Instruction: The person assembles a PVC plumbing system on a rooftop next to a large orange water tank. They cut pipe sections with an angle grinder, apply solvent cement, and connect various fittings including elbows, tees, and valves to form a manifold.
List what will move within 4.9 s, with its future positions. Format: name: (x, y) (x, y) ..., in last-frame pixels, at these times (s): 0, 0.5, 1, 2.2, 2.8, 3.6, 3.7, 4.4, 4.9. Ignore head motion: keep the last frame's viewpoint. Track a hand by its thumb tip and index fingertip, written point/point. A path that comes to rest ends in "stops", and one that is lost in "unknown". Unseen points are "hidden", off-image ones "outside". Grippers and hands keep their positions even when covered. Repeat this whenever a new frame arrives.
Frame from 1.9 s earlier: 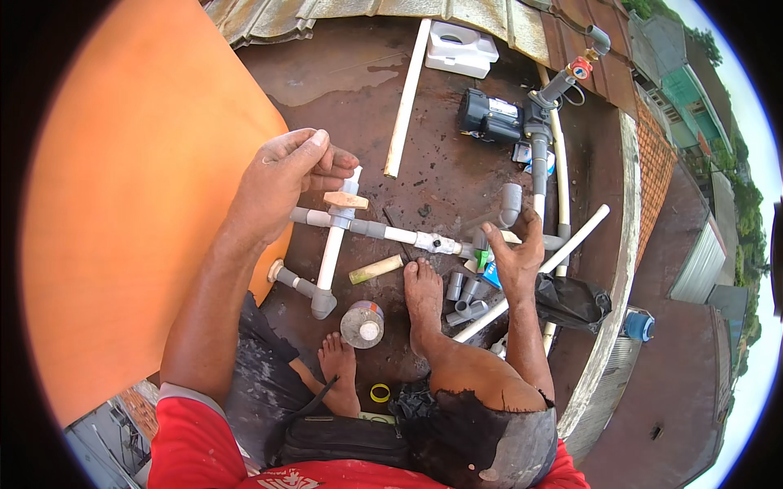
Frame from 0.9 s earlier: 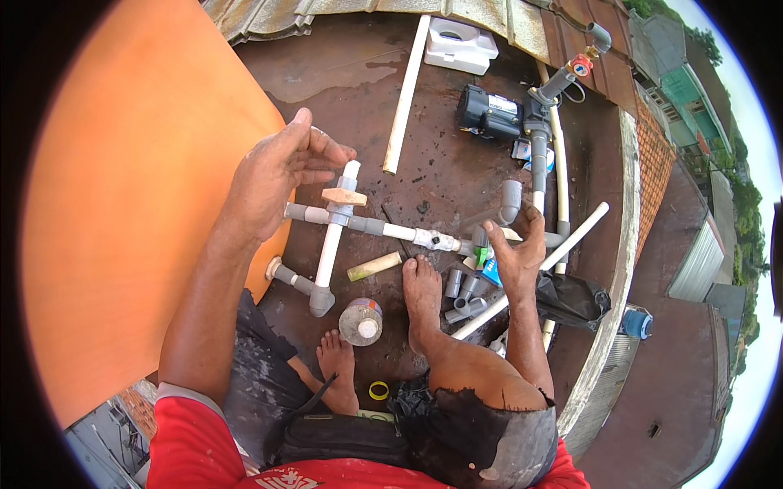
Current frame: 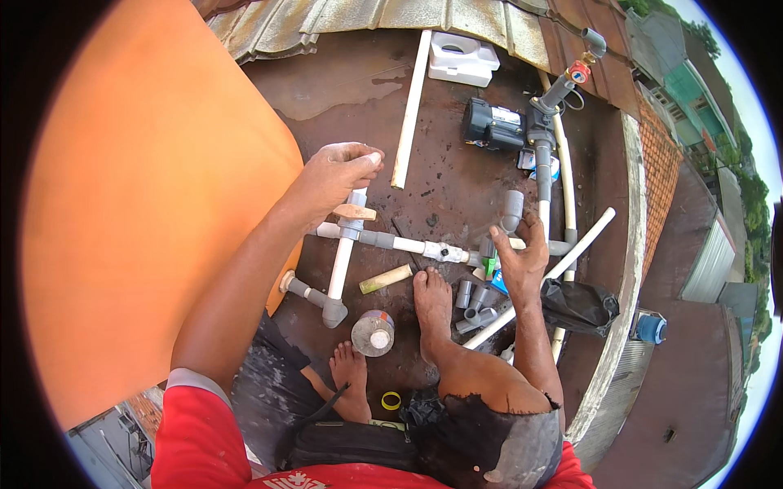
long white PVC pipe: (412, 109) (440, 113) (461, 113) (468, 112) stops
grey PVC elbow fitting: (511, 211) (542, 233) (527, 218) (545, 222) (542, 244) (513, 209) stops
left hand: (375, 149)/(381, 163) (429, 169)/(425, 167) (463, 167)/(457, 166) (473, 166)/(468, 165) (474, 168)/(470, 167) (471, 168)/(467, 167) (471, 169)/(467, 167) (476, 175)/(471, 174) (479, 178)/(474, 178)
right hand: (496, 229)/(525, 214) (540, 244)/(541, 227) (513, 223)/(533, 219) (532, 226)/(542, 222) (529, 244)/(536, 235) (500, 218)/(521, 206) stops

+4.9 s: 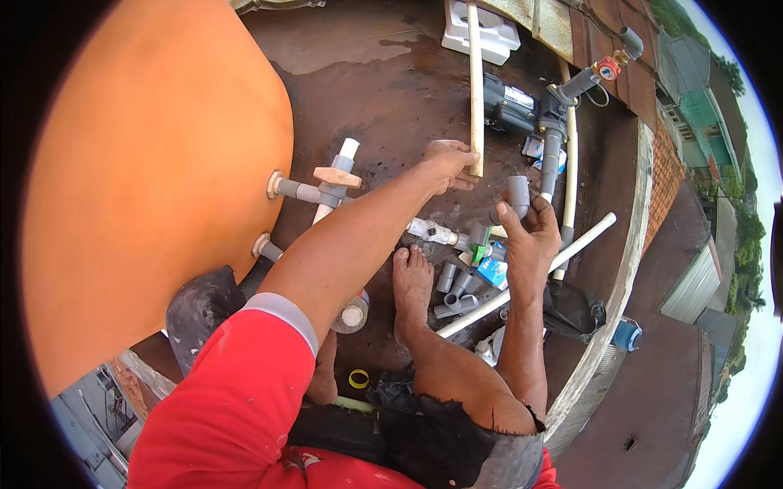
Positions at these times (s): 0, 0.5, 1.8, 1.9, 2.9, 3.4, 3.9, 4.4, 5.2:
long white PVC pipe: (477, 88) (475, 86) (475, 90) (475, 89) (474, 87) (474, 87) (473, 86) (468, 83) (450, 81)
left hand: (479, 155)/(473, 155) (478, 157)/(473, 156) (478, 157)/(474, 163) (478, 156)/(474, 162) (475, 154)/(473, 160) (475, 154)/(472, 160) (475, 154)/(471, 159) (464, 150)/(462, 155) (439, 146)/(440, 148)

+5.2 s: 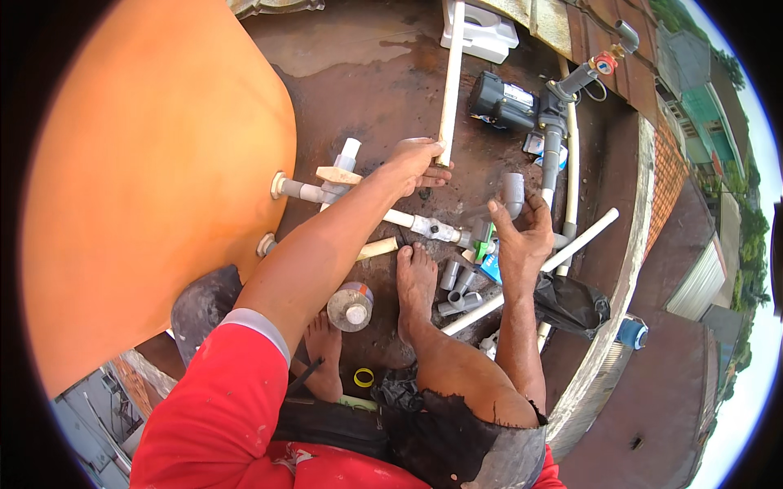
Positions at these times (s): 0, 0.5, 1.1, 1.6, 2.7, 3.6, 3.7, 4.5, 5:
long white PVC pipe: (451, 81) (438, 79) (430, 71) (424, 64) (400, 78) stops
left hand: (442, 146)/(443, 147) (421, 138)/(421, 142) (411, 130)/(410, 134) (403, 125)/(385, 116) (367, 211)/(357, 207) (366, 163)/(356, 171) (363, 156)/(349, 164) (372, 170)/(354, 165) (358, 155)/(348, 150)
right hand: (495, 202)/(520, 192) (495, 201)/(521, 191) (490, 201)/(521, 189) (489, 201)/(521, 188) (624, 336)/(659, 304) (610, 305)/(648, 275) (612, 302)/(649, 275) (633, 308)/(630, 340) (641, 308)/(655, 311)

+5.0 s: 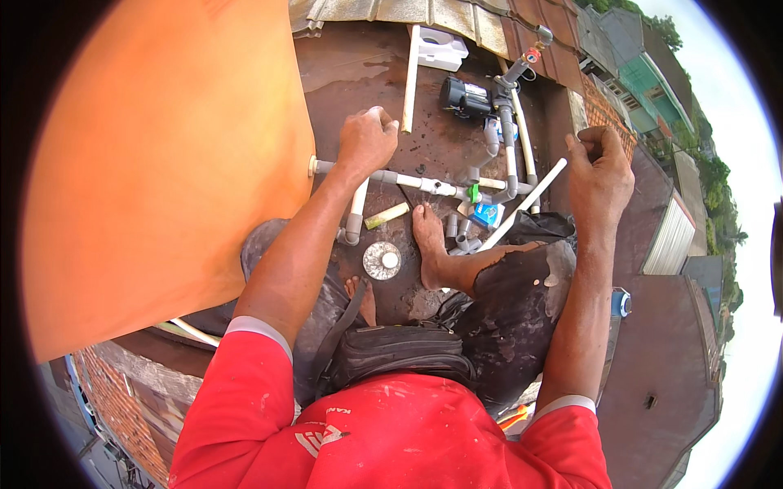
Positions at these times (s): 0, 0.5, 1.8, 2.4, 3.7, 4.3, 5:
left hand: (396, 123)/(385, 124) (390, 120)/(381, 118) (386, 118)/(380, 120) (385, 109)/(378, 121) (385, 107)/(379, 115) (359, 100)/(360, 127) (348, 137)/(342, 140)
right hand: (574, 141)/(582, 141) (569, 139)/(578, 144) (569, 138)/(576, 143) (567, 138)/(575, 142) (569, 138)/(577, 143) (658, 188)/(657, 189) (452, 372)/(461, 376)

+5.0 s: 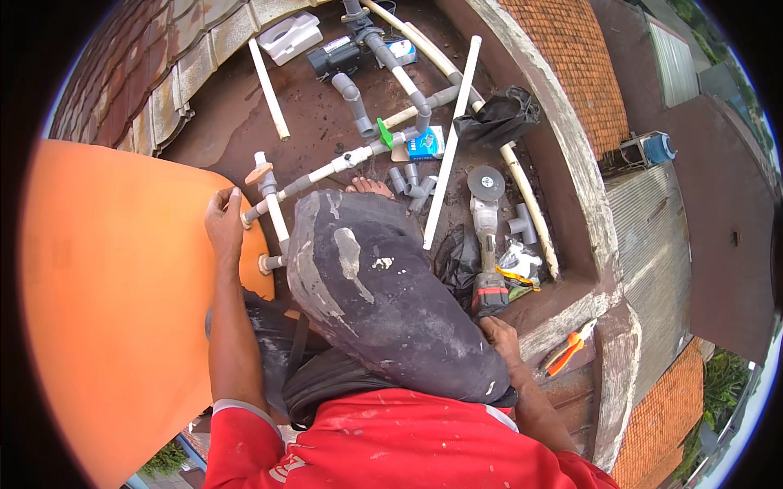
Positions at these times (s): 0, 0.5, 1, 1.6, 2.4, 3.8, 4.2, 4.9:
left hand: (233, 189)/(237, 191) (202, 230)/(213, 231) (206, 263)/(216, 265) (252, 248)/(259, 253) (279, 250)/(279, 253) (277, 245)/(282, 252) (279, 246)/(282, 250) (276, 117)/(256, 113)
right hand: (473, 329)/(485, 330) (495, 316)/(500, 314) (464, 339)/(467, 339) (473, 335)/(475, 334) (480, 326)/(491, 325) (478, 327)/(489, 327) (478, 326)/(490, 327) (461, 299)/(464, 294)

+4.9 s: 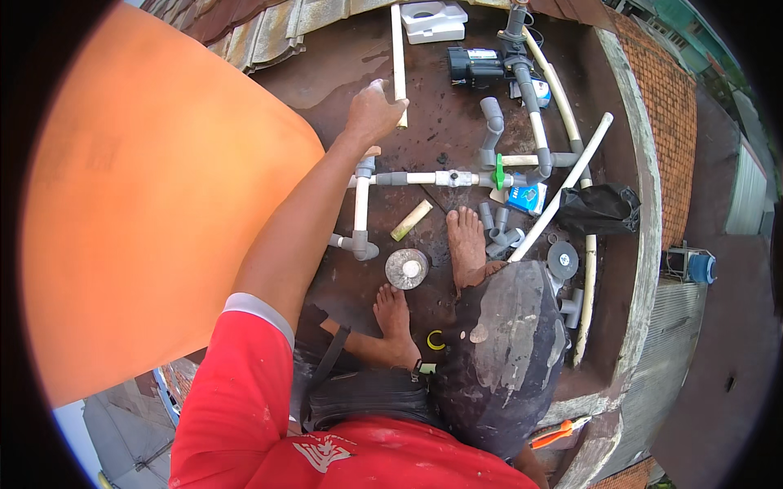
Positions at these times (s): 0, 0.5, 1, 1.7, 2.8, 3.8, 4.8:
long white PVC pipe: (399, 66) (392, 101) (413, 95) (396, 87) stops
left hand: (404, 102)/(381, 86) (393, 103)/(385, 105) (409, 122)/(395, 126) (405, 380)/(397, 368) (426, 385)/(416, 376) (421, 394)/(409, 385) (431, 354)/(425, 356)
right hand: (491, 347)/(494, 345) (461, 228)/(460, 214) (536, 308)/(538, 307) (489, 382)/(491, 379) (572, 249)/(572, 241) (485, 215)/(490, 208) (499, 222)/(509, 214)

